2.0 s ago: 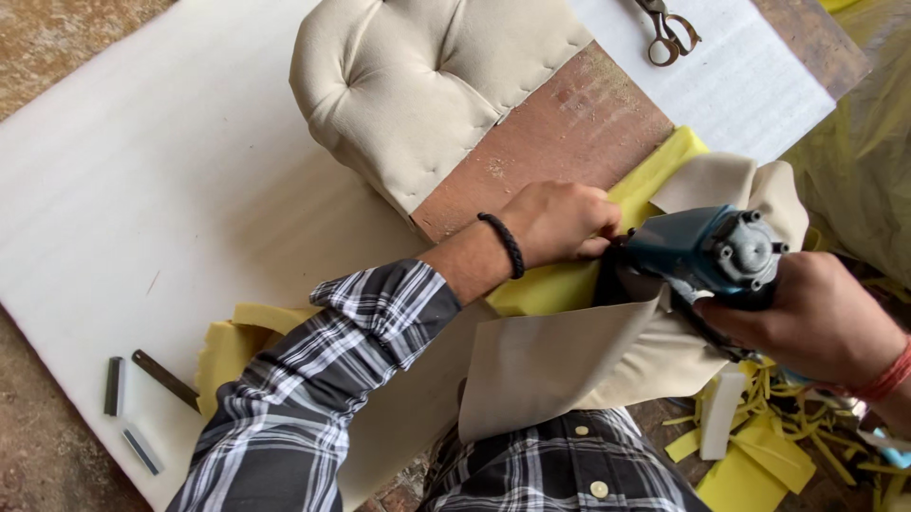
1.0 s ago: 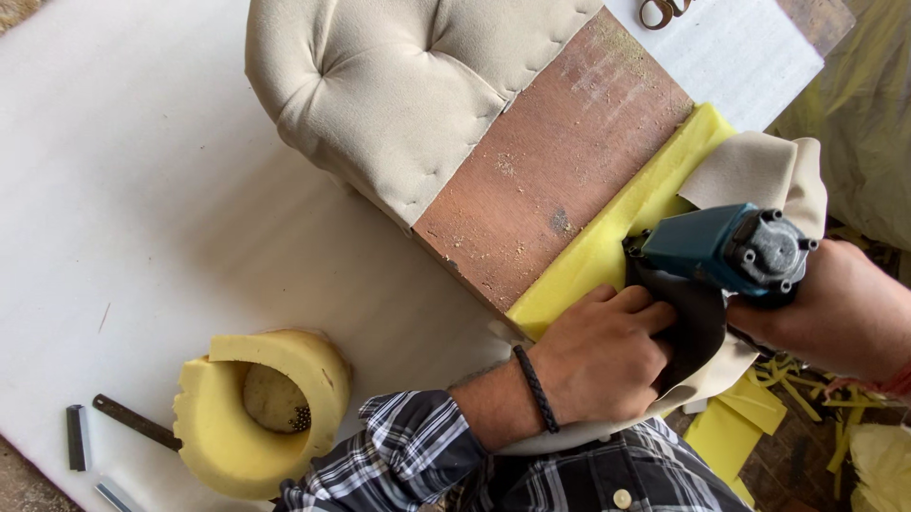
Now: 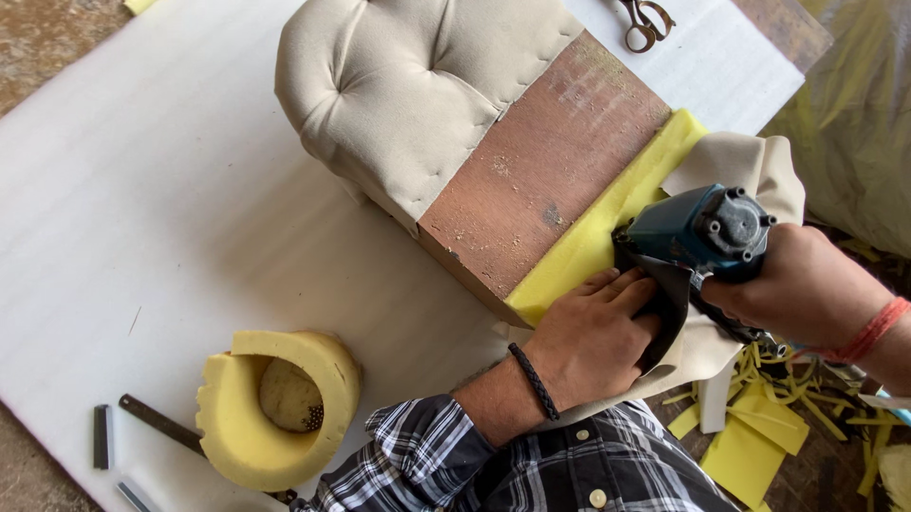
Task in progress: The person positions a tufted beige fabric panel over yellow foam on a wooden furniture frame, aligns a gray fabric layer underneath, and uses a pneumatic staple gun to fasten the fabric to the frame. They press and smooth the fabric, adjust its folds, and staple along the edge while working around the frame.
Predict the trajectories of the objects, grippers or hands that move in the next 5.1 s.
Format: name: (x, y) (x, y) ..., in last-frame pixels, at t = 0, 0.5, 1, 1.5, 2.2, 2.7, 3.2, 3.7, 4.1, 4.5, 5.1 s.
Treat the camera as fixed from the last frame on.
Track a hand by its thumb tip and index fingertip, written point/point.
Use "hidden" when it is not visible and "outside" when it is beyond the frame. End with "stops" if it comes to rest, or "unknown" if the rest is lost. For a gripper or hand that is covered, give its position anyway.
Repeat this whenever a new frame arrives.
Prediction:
blue pneumatic staple gun: (707, 245) (706, 249) (792, 187) (608, 66) (673, 101) stops
beige fabric panel with gray backing: (683, 320) (683, 318) (690, 277) (592, 247) (574, 212) (591, 205) (578, 218) stops
left hand: (663, 363)/(656, 320) (652, 360)/(647, 330) (674, 363)/(625, 323) (457, 233)/(452, 236) (511, 152)/(484, 174) (486, 208)/(473, 183) (406, 358)/(378, 352) (263, 336)/(260, 328) (283, 322)/(285, 316) (313, 329)/(313, 326) (648, 290)/(623, 288)
right hand: (715, 297)/(739, 297) (717, 294)/(733, 287) (764, 231)/(765, 227) (615, 96)/(608, 42) (581, 123)/(573, 98) (652, 126)/(652, 95) (536, 341)/(495, 324) (434, 325)/(415, 300) (451, 305)/(446, 290) (470, 328)/(457, 312) (657, 280)/(645, 277)

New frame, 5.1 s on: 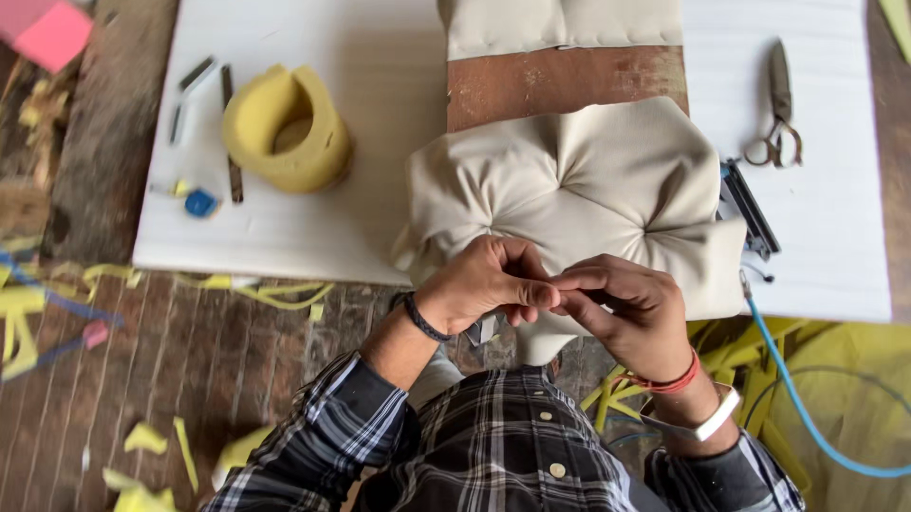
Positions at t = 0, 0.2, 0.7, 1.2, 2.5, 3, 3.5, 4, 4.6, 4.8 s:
beige fabric panel with gray backing: (576, 206) (576, 206) (576, 206) (558, 239) (537, 171) (535, 171) (541, 163) (546, 184) (603, 238) (602, 245)
small metal nail: (555, 284) (593, 296) (575, 189) (567, 214) hidden hidden hidden hidden hidden hidden
left hand: (549, 289)/(540, 285) (591, 304)/(577, 302) (562, 369)/(529, 342) (559, 367)/(538, 388) (559, 234)/(557, 222) (556, 231)/(553, 218) (553, 230)/(546, 229) (555, 261)/(546, 255) (581, 325)/(587, 316) (573, 324)/(587, 319)
right hand: (565, 295)/(557, 281) (600, 299)/(593, 293) (600, 199)/(595, 202) (581, 217)/(574, 220) (572, 158)/(561, 151) (559, 162)/(546, 153) (618, 136)/(600, 128) (587, 279)/(565, 276) (602, 331)/(588, 333) (603, 333)/(588, 337)

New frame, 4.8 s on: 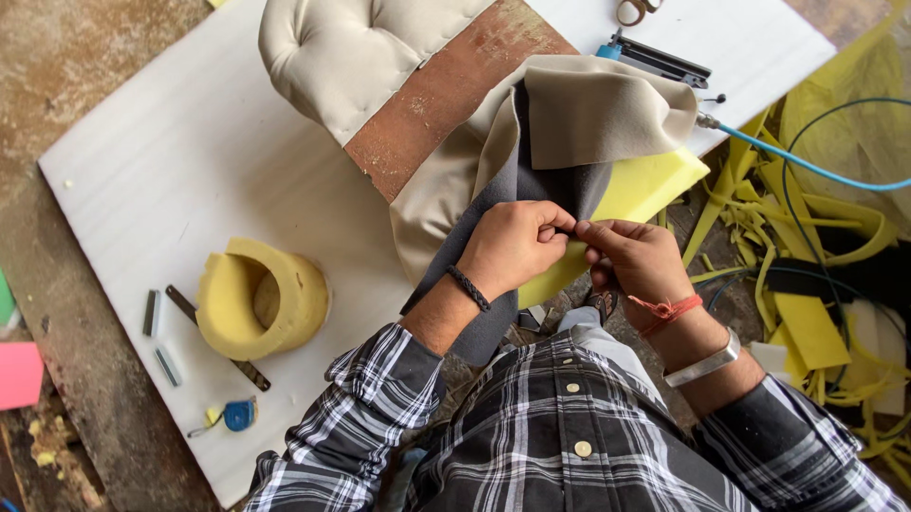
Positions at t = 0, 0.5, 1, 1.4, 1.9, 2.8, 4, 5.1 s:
blue pneumatic staple gun: (652, 61) (652, 61) (652, 61) (652, 61) (652, 61) (769, 128) (656, 258) (641, 261)
beige fabric panel with gray backing: (534, 164) (530, 169) (534, 181) (534, 178) (530, 174) (526, 167) (572, 200) (584, 200)
left hand: (562, 238)/(569, 225) (562, 237)/(602, 209) (570, 244)/(577, 233) (568, 249)/(579, 238) (562, 251)/(565, 240) (566, 247)/(560, 239) (604, 266)/(614, 255) (606, 260)/(618, 251)
right hand: (590, 225)/(583, 238) (586, 222)/(578, 243) (585, 239)/(578, 254) (585, 244)/(578, 254) (676, 223)/(658, 227) (741, 168)/(751, 180) (710, 325)/(739, 326) (687, 316)/(725, 322)

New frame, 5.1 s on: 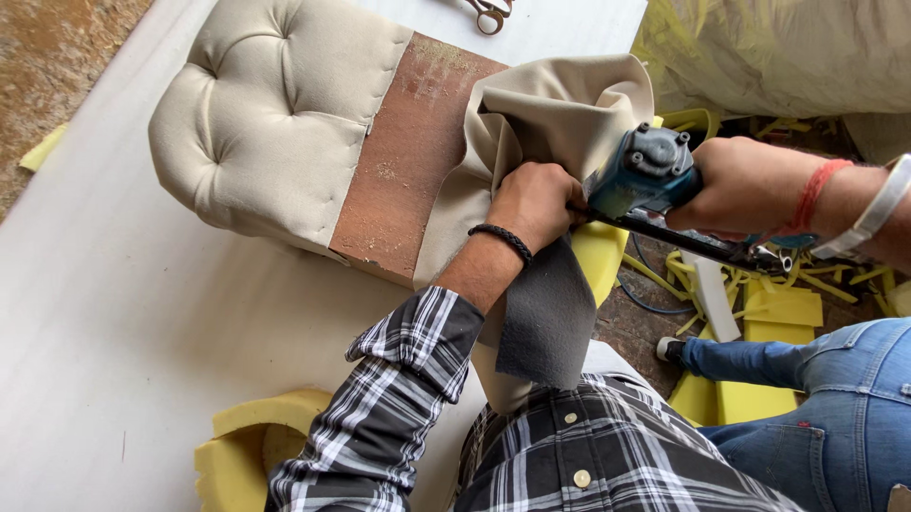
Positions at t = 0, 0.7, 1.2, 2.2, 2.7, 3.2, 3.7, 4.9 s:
blue pneumatic staple gun: (658, 185) (654, 203) (644, 202) (525, 28) outside stops
beige fabric panel with gray backing: (534, 178) (527, 177) (524, 170) (456, 155) (457, 197) (457, 189) (470, 187) (415, 310)
left hand: (579, 217)/(584, 205) (587, 205)/(589, 198) (579, 203)/(579, 191) (440, 161)/(384, 129) (577, 269)/(580, 262) (525, 267)/(536, 266) (587, 236)/(567, 233) (526, 272)/(496, 266)
right hand: (670, 225)/(697, 215) (666, 240)/(692, 229) (662, 231)/(691, 232) (523, 69)/(495, 31) (497, 82)/(494, 109) (506, 41)/(510, 35) (464, 78)/(461, 85) (471, 216)/(470, 222)

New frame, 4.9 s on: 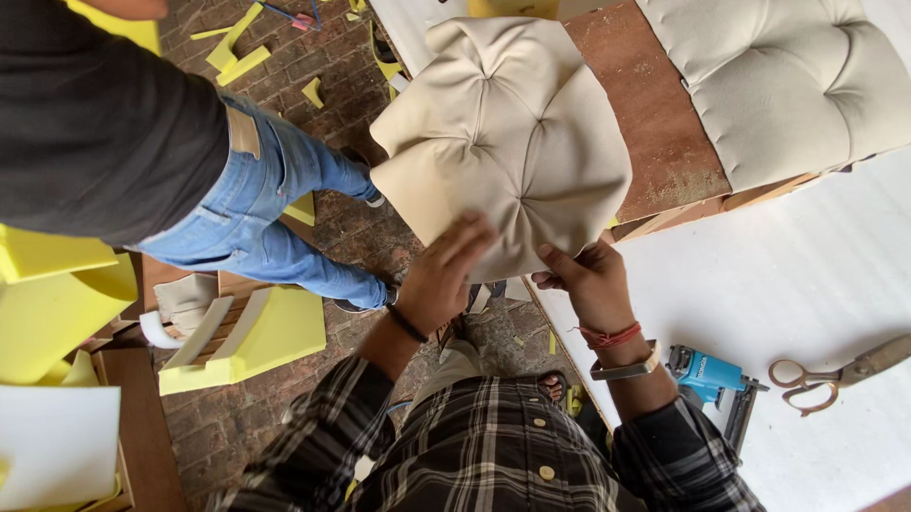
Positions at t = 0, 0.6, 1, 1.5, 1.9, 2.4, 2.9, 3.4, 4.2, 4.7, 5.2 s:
blue pneumatic staple gun: (715, 387) (715, 387) (715, 387) (715, 387) (715, 387) (715, 387) (715, 387) (715, 387) (580, 367) (559, 365) (676, 382)
beige fabric panel with gray backing: (505, 149) (514, 151) (511, 155) (521, 182) (526, 170) (517, 164) (515, 159) (507, 165) (508, 163) (514, 170) (513, 159)
left hand: (474, 262)/(494, 234) (538, 203)/(549, 201) (543, 222)/(543, 215) (544, 264)/(580, 235) (542, 262)/(584, 234) (535, 249)/(567, 237) (554, 223)/(566, 165) (534, 250)/(573, 183) (532, 252)/(576, 184) (532, 257)/(581, 190) (587, 218)/(601, 158)
right hand: (548, 250)/(545, 254) (547, 251)/(562, 239) (567, 235)/(554, 233) (567, 297)/(565, 289) (660, 233)/(655, 236) (541, 269)/(551, 270) (536, 258)/(564, 249) (535, 268)/(549, 256) (545, 352)/(552, 337) (525, 343)/(524, 324) (624, 350)/(664, 337)

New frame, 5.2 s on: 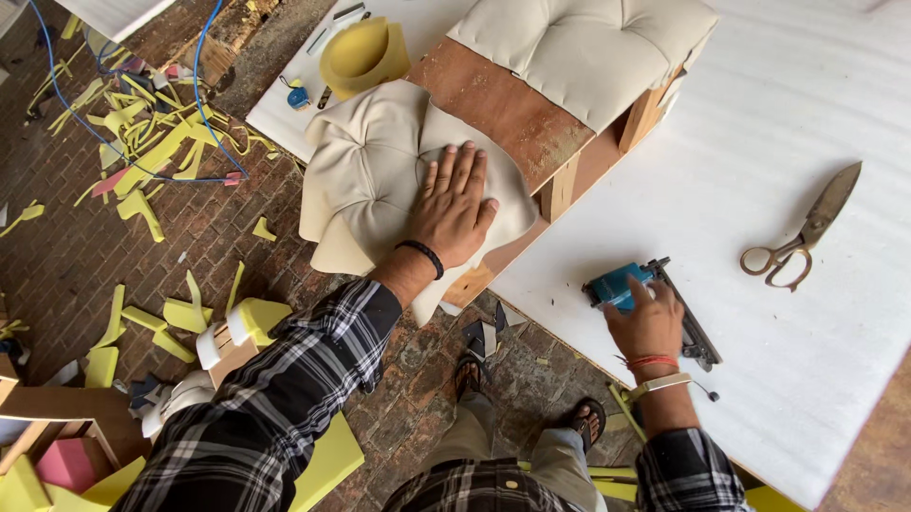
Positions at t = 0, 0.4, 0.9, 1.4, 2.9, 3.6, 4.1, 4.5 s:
blue pneumatic staple gun: (643, 302) (651, 314) (651, 314) (634, 299) (508, 298) (529, 279) (616, 243) (620, 270)
left hand: (491, 202)/(475, 150) (505, 216)/(494, 163) (513, 220)/(502, 160) (504, 208)/(498, 152) (465, 256)/(453, 192) (441, 271)/(460, 183) (478, 263)/(458, 187) (483, 248)/(469, 192)
right hand: (598, 302)/(625, 273) (545, 202)/(542, 211) (534, 202)/(530, 206) (599, 320)/(644, 289) (515, 280)/(525, 304) (524, 278)/(507, 284) (604, 267)/(631, 227) (613, 286)/(626, 249)

